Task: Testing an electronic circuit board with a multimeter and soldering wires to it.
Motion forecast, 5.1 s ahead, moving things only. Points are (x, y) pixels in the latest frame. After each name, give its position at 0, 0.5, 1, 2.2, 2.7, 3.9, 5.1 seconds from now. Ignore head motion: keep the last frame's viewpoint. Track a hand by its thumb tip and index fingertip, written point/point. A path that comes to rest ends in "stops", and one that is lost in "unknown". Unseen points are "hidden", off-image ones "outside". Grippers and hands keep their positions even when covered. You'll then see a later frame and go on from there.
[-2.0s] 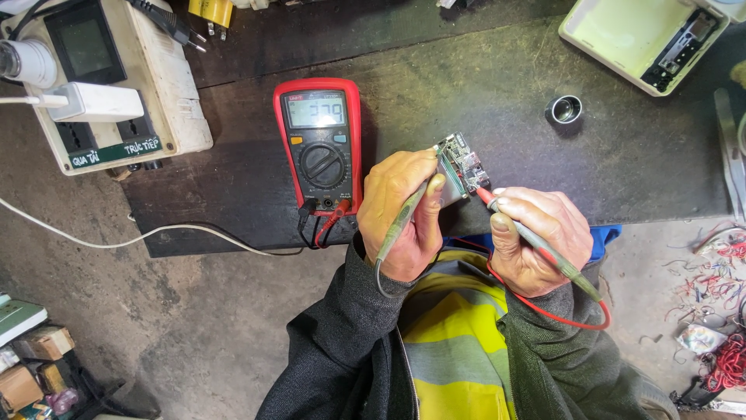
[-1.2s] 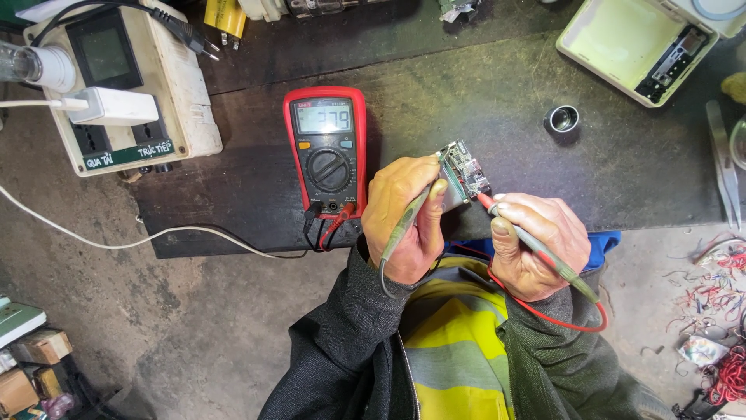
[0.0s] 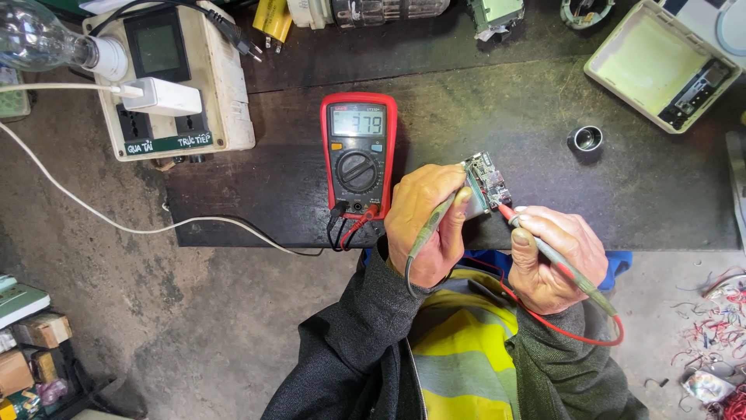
circuit board with silver battery: (480, 188) (477, 189) (462, 192) (462, 192) (462, 192) (462, 192) (483, 186)
red multimeter probe: (557, 259) (587, 267) (601, 272) (582, 321) (562, 339) (626, 245) (579, 195)
black-grey multimeter probe: (434, 223) (432, 228) (418, 259) (323, 284) outside (427, 259) (473, 188)
white USB cable: (170, 228) (170, 228) (170, 228) (202, 213) (217, 361) (277, 309) (293, 281)
left hand: (473, 193)/(469, 178) (471, 197)/(467, 179) (451, 235)/(447, 212) (337, 267)/(322, 273) outside (458, 262)/(446, 262) (503, 211)/(485, 176)
right hand: (514, 231)/(520, 222) (559, 252)/(555, 229) (583, 260)/(582, 230) (545, 319)/(552, 310) (492, 329)/(504, 316) (560, 233)/(575, 222) (571, 195)/(536, 178)

